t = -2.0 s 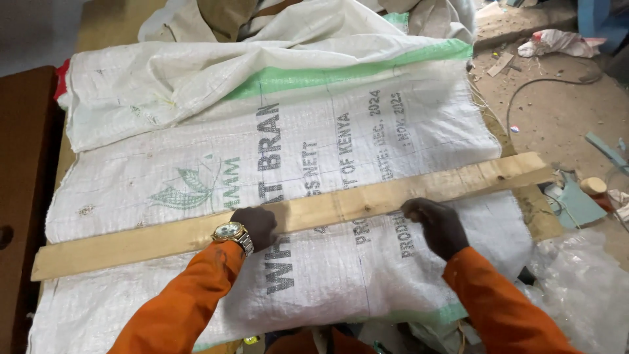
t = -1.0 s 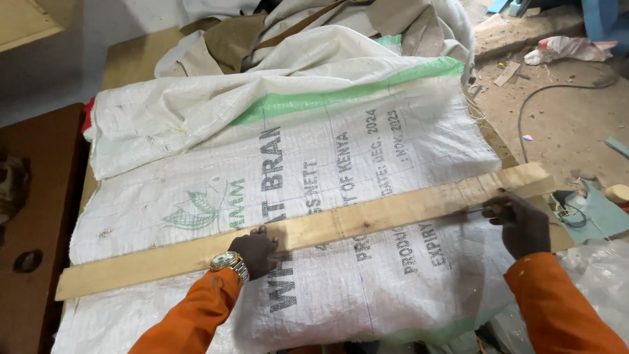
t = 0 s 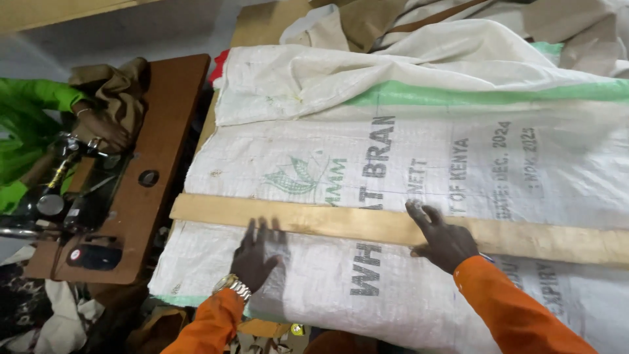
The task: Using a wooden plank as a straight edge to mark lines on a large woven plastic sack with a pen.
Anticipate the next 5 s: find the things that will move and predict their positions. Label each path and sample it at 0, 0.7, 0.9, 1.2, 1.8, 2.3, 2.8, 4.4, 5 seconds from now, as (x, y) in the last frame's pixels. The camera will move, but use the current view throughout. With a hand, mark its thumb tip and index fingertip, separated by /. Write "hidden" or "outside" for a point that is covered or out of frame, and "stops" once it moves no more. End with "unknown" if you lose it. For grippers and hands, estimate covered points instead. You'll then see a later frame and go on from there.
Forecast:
long wooden plank: (408, 228) (402, 271) (374, 275) (392, 284) (400, 280) (396, 279) (389, 276) (388, 282) (368, 260)
left hand: (280, 257)/(262, 220) (172, 250)/(147, 249) (152, 238)/(141, 244) (167, 243)/(162, 243) (179, 241)/(174, 251) (181, 243)/(176, 252) (179, 236)/(170, 247) (180, 246)/(179, 256) (186, 237)/(166, 238)
right hand: (415, 254)/(412, 205) (413, 297)/(409, 252) (403, 304)/(406, 262) (416, 307)/(414, 266) (416, 297)/(416, 259) (420, 289)/(413, 255) (414, 285)/(411, 252) (419, 284)/(408, 247) (254, 234)/(269, 249)

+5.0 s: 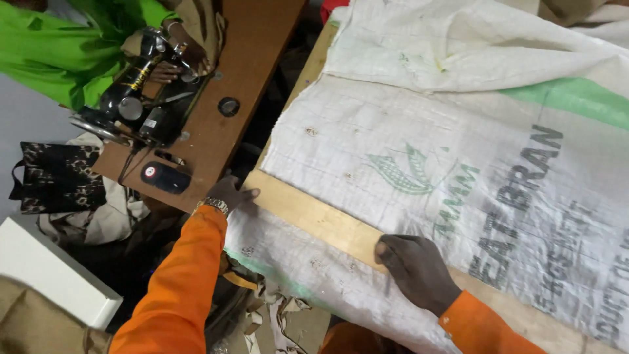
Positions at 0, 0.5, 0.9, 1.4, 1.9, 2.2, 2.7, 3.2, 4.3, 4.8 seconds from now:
long wooden plank: (462, 290) (459, 292) (462, 289) (467, 295) (479, 302) stops
thin pen: hidden (243, 201) (307, 233) (317, 235) (375, 272) (471, 324) outside outside outside hidden
left hand: (260, 191)/(236, 183) (260, 195)/(244, 192) (261, 193)/(237, 193) (262, 191)/(244, 179) (347, 245)/(349, 208) (360, 262)/(376, 238) (419, 325)/(467, 296) outside/(576, 352) outside (499, 341)/(547, 302)
right hand: (377, 246)/(381, 263) (251, 216)/(246, 212) (313, 246)/(304, 240) (338, 251)/(315, 242) (396, 290)/(378, 281) outside/(473, 331) outside outside outside outside

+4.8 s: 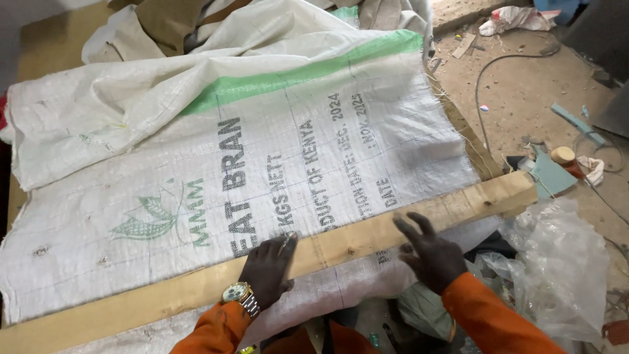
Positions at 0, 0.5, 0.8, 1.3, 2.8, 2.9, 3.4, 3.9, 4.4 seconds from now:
long wooden plank: (285, 259) (283, 266) (285, 278) (285, 289) (374, 253) (371, 254) (301, 281) (299, 282) (293, 276)
white woven wheat bran sack: (255, 185) (254, 182) (256, 175) (257, 146) (257, 143) (254, 141) (260, 138) (255, 143) (271, 145)
left hand: (295, 284)/(292, 235) (256, 223)/(234, 188) (256, 217)/(231, 179) (247, 169)/(227, 137) outside outside outside outside outside
right hand: (401, 251)/(396, 220) (288, 281)/(271, 231) (296, 279)/(278, 245) (305, 279)/(285, 248) (388, 275)/(375, 233) (390, 266)/(375, 231) (312, 289)/(298, 255) (298, 299)/(290, 256) (295, 290)/(287, 249)

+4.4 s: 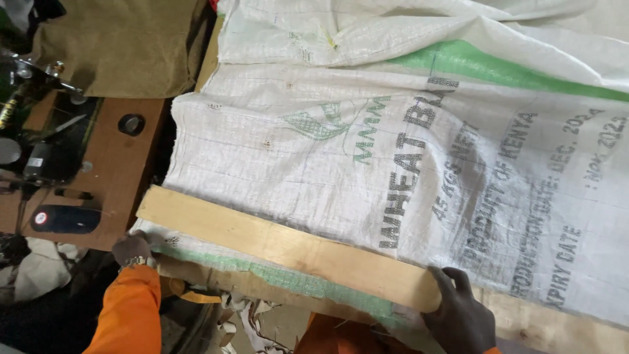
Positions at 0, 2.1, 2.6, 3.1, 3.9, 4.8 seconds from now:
long wooden plank: (403, 282) (423, 226) (423, 226) (423, 226) (406, 265) (404, 279)
white woven wheat bran sack: (435, 133) (442, 148) (452, 144) stops
left hand: (143, 250)/(138, 251) (170, 257)/(156, 276) (182, 256)/(169, 270) (201, 239)/(174, 200) (280, 243)/(306, 214) (276, 266)/(302, 230)
right hand: (422, 312)/(433, 268) outside outside unknown

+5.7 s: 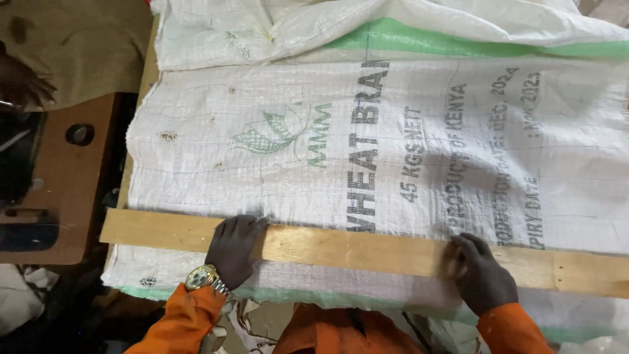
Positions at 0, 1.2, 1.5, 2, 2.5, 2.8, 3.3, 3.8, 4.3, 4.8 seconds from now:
long wooden plank: (369, 252) (376, 255) (359, 257) (359, 257) (359, 257) (346, 243) (354, 250) (353, 247) (355, 247) (353, 242)
left hand: (248, 259)/(263, 221) (257, 258)/(259, 219) (160, 184)/(116, 167) (150, 148)/(140, 158) (133, 143)/(105, 127) (122, 225)/(92, 212) (121, 236)/(115, 218) (117, 234)/(113, 223) (118, 235)/(112, 224) (113, 229)/(112, 222)
right hand: (463, 269)/(453, 241) (461, 277)/(454, 236) (417, 211)/(442, 175) (397, 174)/(416, 156) (380, 206)/(384, 172) (310, 259)/(310, 215) (312, 256)/(307, 218) (308, 260)/(308, 217) (308, 261)/(306, 219) (295, 248)/(296, 218)

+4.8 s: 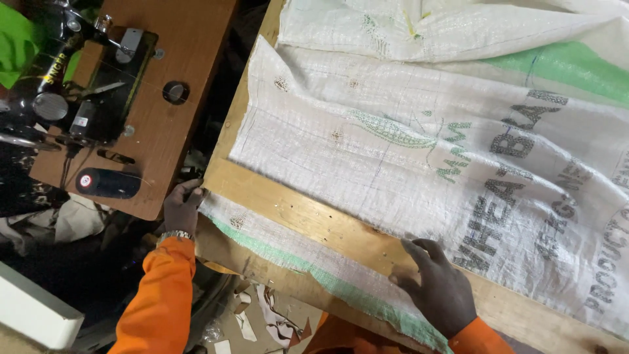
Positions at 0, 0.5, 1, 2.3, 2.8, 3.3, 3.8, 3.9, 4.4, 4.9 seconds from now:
long wooden plank: (447, 283) (449, 285) (437, 279) (454, 282) (456, 283) (472, 290) stops
thin pen: hidden hidden (200, 196) (268, 225) (372, 275) (490, 337) outside outside outside outside
left hand: (200, 190)/(200, 182) (221, 184)/(203, 195) (223, 177)/(208, 191) (222, 171)/(206, 172) (221, 171)/(206, 170) (398, 298)/(421, 259) (461, 309)/(509, 295) (465, 310)/(509, 293) (493, 318)/(556, 323) (504, 323)/(560, 324)
right hand: (394, 278)/(402, 243) (223, 243)/(238, 236) (213, 210)/(214, 211) (282, 246)/(277, 238) (399, 309)/(378, 290) outside/(498, 351) outside outside outside outside

